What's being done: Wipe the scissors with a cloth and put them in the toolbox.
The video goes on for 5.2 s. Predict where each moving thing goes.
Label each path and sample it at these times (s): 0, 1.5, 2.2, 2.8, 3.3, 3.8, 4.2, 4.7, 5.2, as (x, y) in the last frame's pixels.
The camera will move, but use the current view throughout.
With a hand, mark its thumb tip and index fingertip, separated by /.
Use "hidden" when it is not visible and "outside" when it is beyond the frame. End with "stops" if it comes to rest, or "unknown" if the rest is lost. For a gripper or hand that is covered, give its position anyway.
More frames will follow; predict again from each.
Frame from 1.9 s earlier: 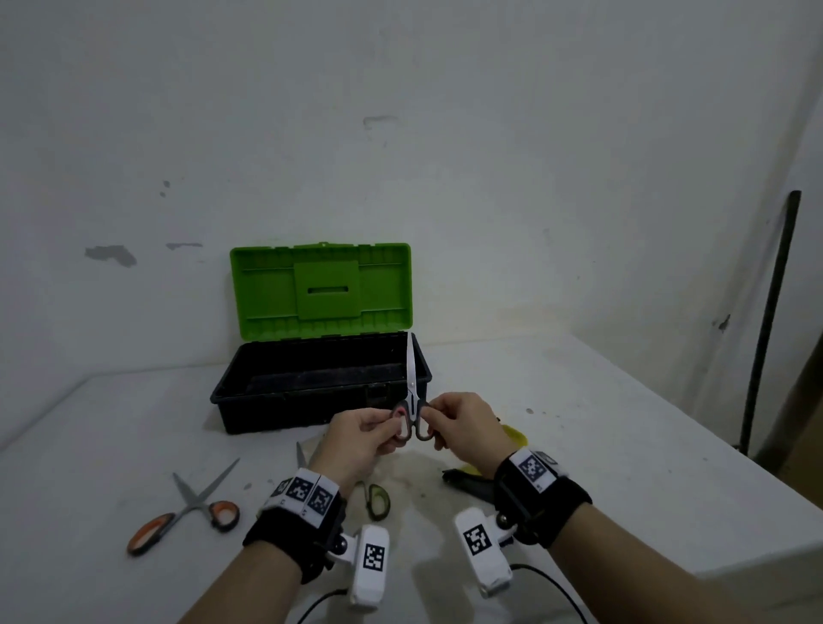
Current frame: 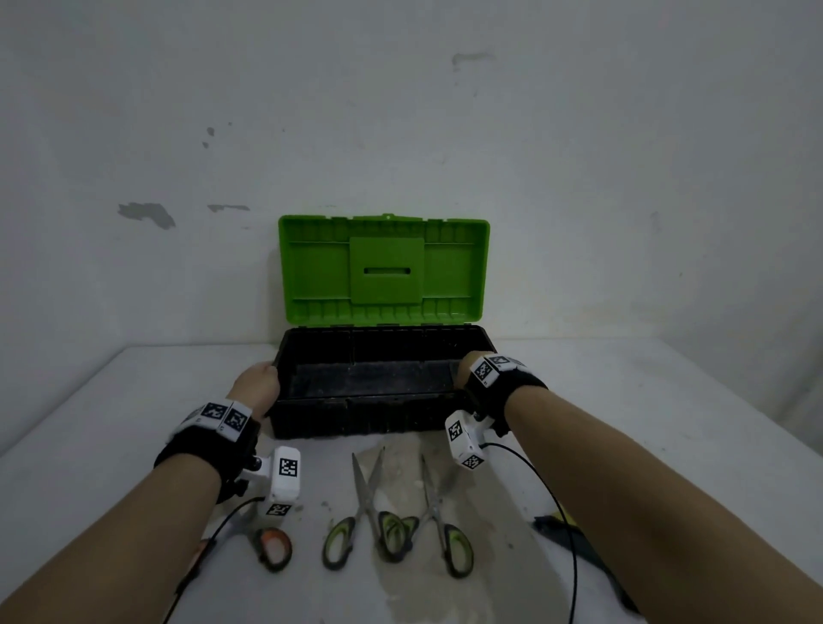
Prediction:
green-handled scissors: (433, 513) (439, 511) (461, 456) (504, 490) (523, 503) (539, 512) (542, 510) (541, 516) (534, 503)
yellow cloth with black trim: (572, 540) (573, 500) (576, 481) (563, 520) (549, 505) (558, 511) (572, 534) (584, 552) (599, 550)
left hand: (274, 372)/(282, 381) (418, 506)/(413, 508) (454, 460)/(450, 467) (502, 489)/(501, 503) (523, 487)/(516, 504) (539, 495)/(534, 516) (543, 494)/(536, 515) (546, 496)/(541, 517) (538, 503)/(535, 524)
right hand: (468, 391)/(474, 381) (585, 462)/(601, 471) (573, 428)/(583, 443) (559, 491)/(558, 467) (545, 478)/(552, 451) (551, 485)/(546, 470) (561, 495)/(548, 485) (563, 488)/(547, 488) (577, 464)/(564, 470)

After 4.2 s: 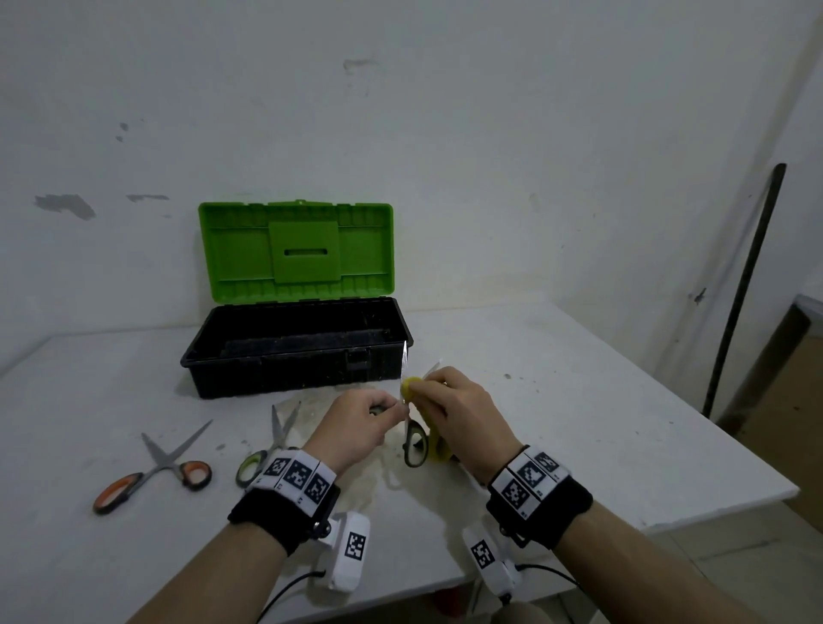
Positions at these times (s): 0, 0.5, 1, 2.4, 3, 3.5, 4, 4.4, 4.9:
green-handled scissors: (409, 414) (407, 418) (404, 410) (407, 411) (403, 410) (403, 402) (378, 395) (366, 385) (374, 391)
yellow cloth with black trim: (433, 431) (441, 443) (457, 443) (458, 435) (468, 432) (456, 441) (447, 440) (423, 437) (434, 434)
left hand: (408, 401)/(403, 418) (409, 402)/(406, 417) (405, 409)/(402, 424) (405, 405)/(404, 421) (397, 414)/(395, 421) (393, 396)/(392, 385) (372, 373)/(375, 378) (377, 374)/(388, 384) (375, 382)/(384, 393)
right hand: (416, 397)/(410, 393) (417, 391)/(408, 395) (434, 377)/(427, 384) (438, 366)/(433, 369) (453, 361)/(447, 360) (433, 378)/(425, 378) (424, 381)/(415, 374) (401, 386)/(395, 377) (412, 375)/(405, 368)

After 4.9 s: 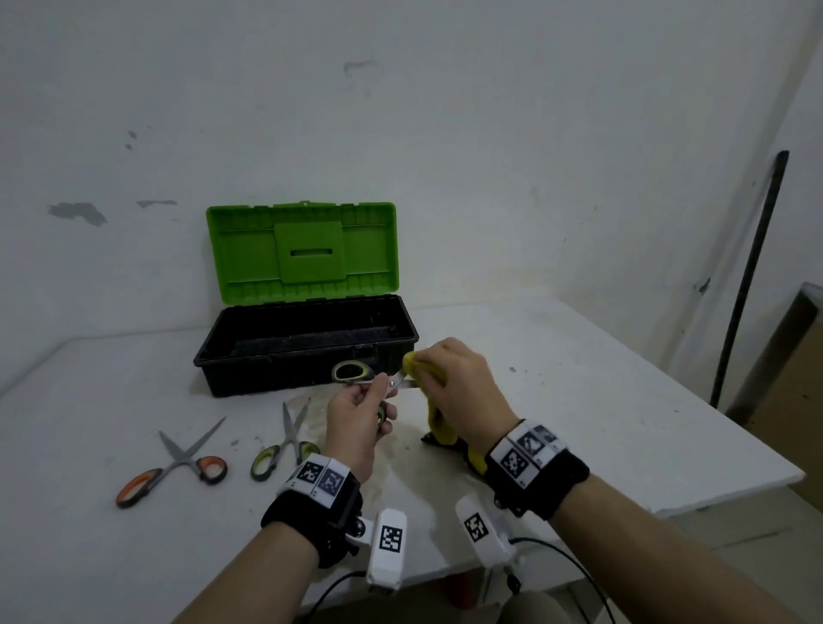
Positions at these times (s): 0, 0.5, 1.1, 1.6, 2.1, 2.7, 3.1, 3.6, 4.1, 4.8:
yellow cloth with black trim: (441, 425) (439, 426) (451, 426) (454, 418) (457, 422) (445, 445) (437, 454) (427, 455) (441, 459) (457, 468)
left hand: (382, 376)/(391, 387) (388, 377)/(397, 390) (387, 374)/(398, 388) (384, 373)/(394, 387) (380, 376)/(391, 393) (365, 364)/(394, 384) (350, 366)/(388, 383) (363, 373)/(398, 391) (359, 372)/(396, 394) (366, 373)/(407, 387)
right hand: (418, 368)/(411, 362) (413, 366)/(406, 365) (426, 363)/(418, 360) (436, 349)/(430, 345) (438, 345)/(433, 340) (403, 378)/(396, 371) (396, 385)/(391, 383) (387, 396)/(378, 397) (403, 387)/(397, 384) (405, 407)/(392, 406)

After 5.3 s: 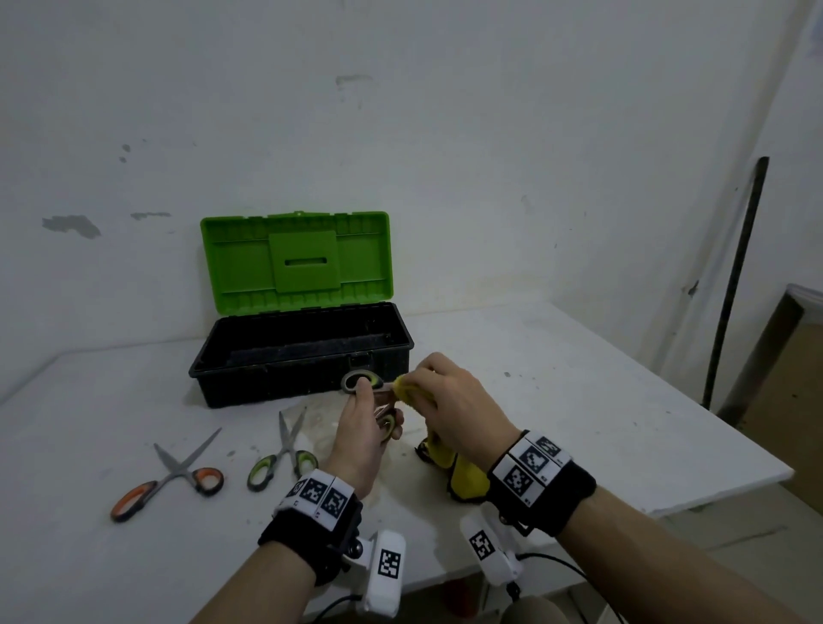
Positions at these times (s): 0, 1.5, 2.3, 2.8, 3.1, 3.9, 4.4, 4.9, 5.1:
green-handled scissors: (379, 392) (386, 390) (368, 377) (382, 401) (381, 404) (368, 400) stops
yellow cloth with black trim: (453, 463) (461, 433) (446, 422) (442, 453) (445, 460) (436, 436) (425, 446) (425, 431) (435, 447)
left hand: (362, 377)/(398, 395) (340, 369)/(386, 400) (362, 372)/(360, 387) (385, 403)/(377, 408) (388, 399)/(381, 410) (375, 399)/(366, 410) (376, 389)/(367, 401) (378, 401)/(364, 411) (376, 392)/(369, 403)
right hand: (406, 393)/(400, 386) (451, 362)/(444, 359) (422, 367)/(425, 351) (391, 391)/(394, 375) (393, 409)/(379, 389) (401, 373)/(386, 354) (383, 397)/(365, 380) (406, 362)/(391, 349) (395, 396)/(372, 374)

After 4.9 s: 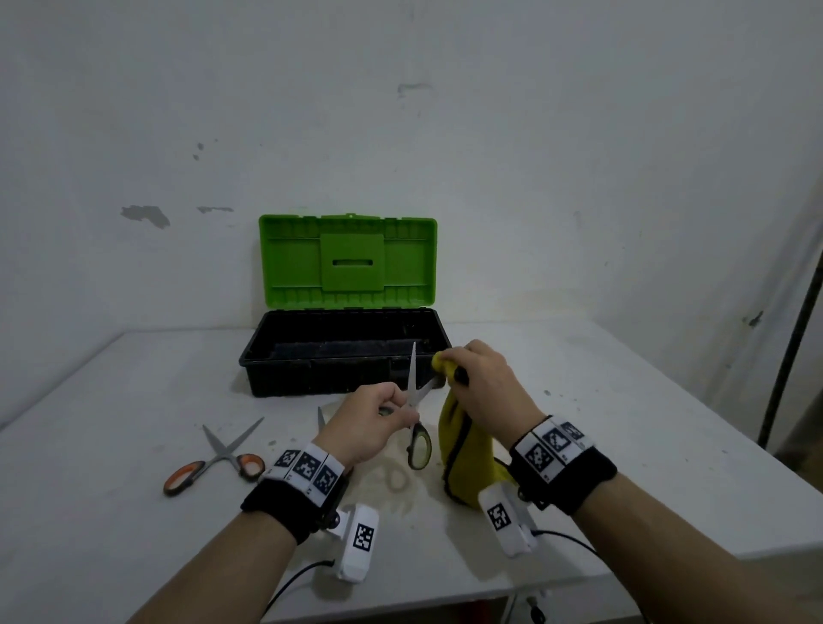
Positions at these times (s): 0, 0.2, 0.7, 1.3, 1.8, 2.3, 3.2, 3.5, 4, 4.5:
green-handled scissors: (413, 407) (414, 404) (421, 406) (419, 410) (416, 404) (418, 399) (395, 380) (398, 383) stops
yellow cloth with black trim: (465, 444) (476, 461) (470, 453) (486, 447) (479, 445) (473, 457) (460, 456) (463, 456) (459, 455) (473, 444)
left hand: (419, 408)/(406, 417) (419, 399)/(411, 410) (426, 401)/(417, 412) (426, 412)/(412, 421) (409, 410)/(411, 412) (413, 391)/(394, 364) (398, 373)/(401, 387) (397, 371)/(399, 386) (406, 374)/(410, 391) (400, 371)/(404, 386)
right hand: (451, 372)/(436, 357) (438, 405)/(417, 381) (458, 410)/(430, 382) (472, 383)/(454, 363) (460, 377)/(448, 358) (447, 394)/(431, 376) (442, 393)/(418, 367) (443, 393)/(420, 364) (441, 383)/(424, 369) (471, 369)/(451, 362)

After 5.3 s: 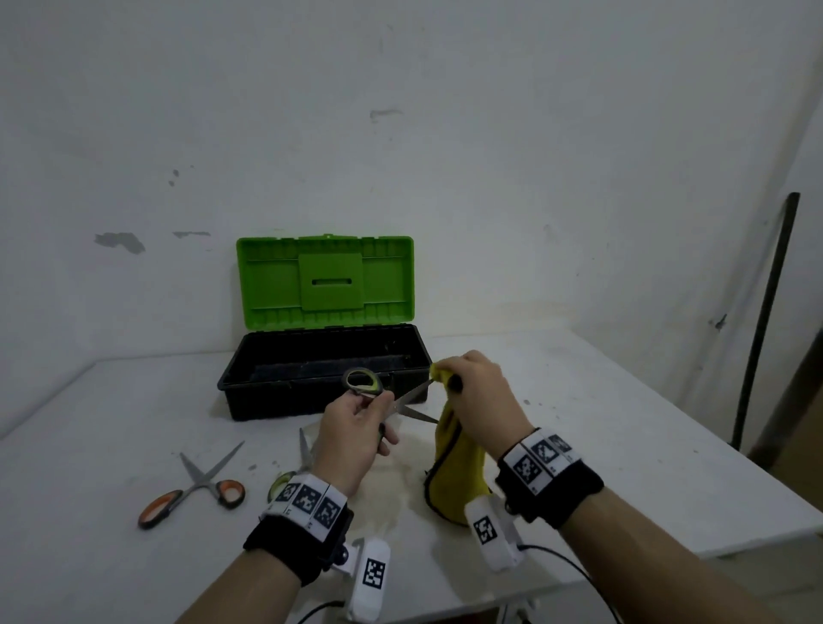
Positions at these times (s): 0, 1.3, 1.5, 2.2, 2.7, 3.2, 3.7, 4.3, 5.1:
green-handled scissors: (390, 405) (392, 411) (390, 408) (375, 408) (372, 404) (375, 406) (381, 403) (381, 403) (393, 408)
yellow cloth with black trim: (455, 461) (455, 466) (463, 471) (438, 494) (435, 496) (439, 495) (438, 502) (441, 500) (447, 485)
left hand: (385, 391)/(388, 406) (386, 397)/(392, 412) (385, 394)/(391, 407) (361, 388)/(403, 409) stops
right hand: (455, 382)/(430, 372) (461, 398)/(431, 383) (443, 401)/(420, 383) (409, 425)/(384, 403) (401, 419)/(379, 406) (403, 420)/(383, 402) (399, 442)/(375, 423) (408, 443)/(380, 426) (436, 417)/(414, 397)

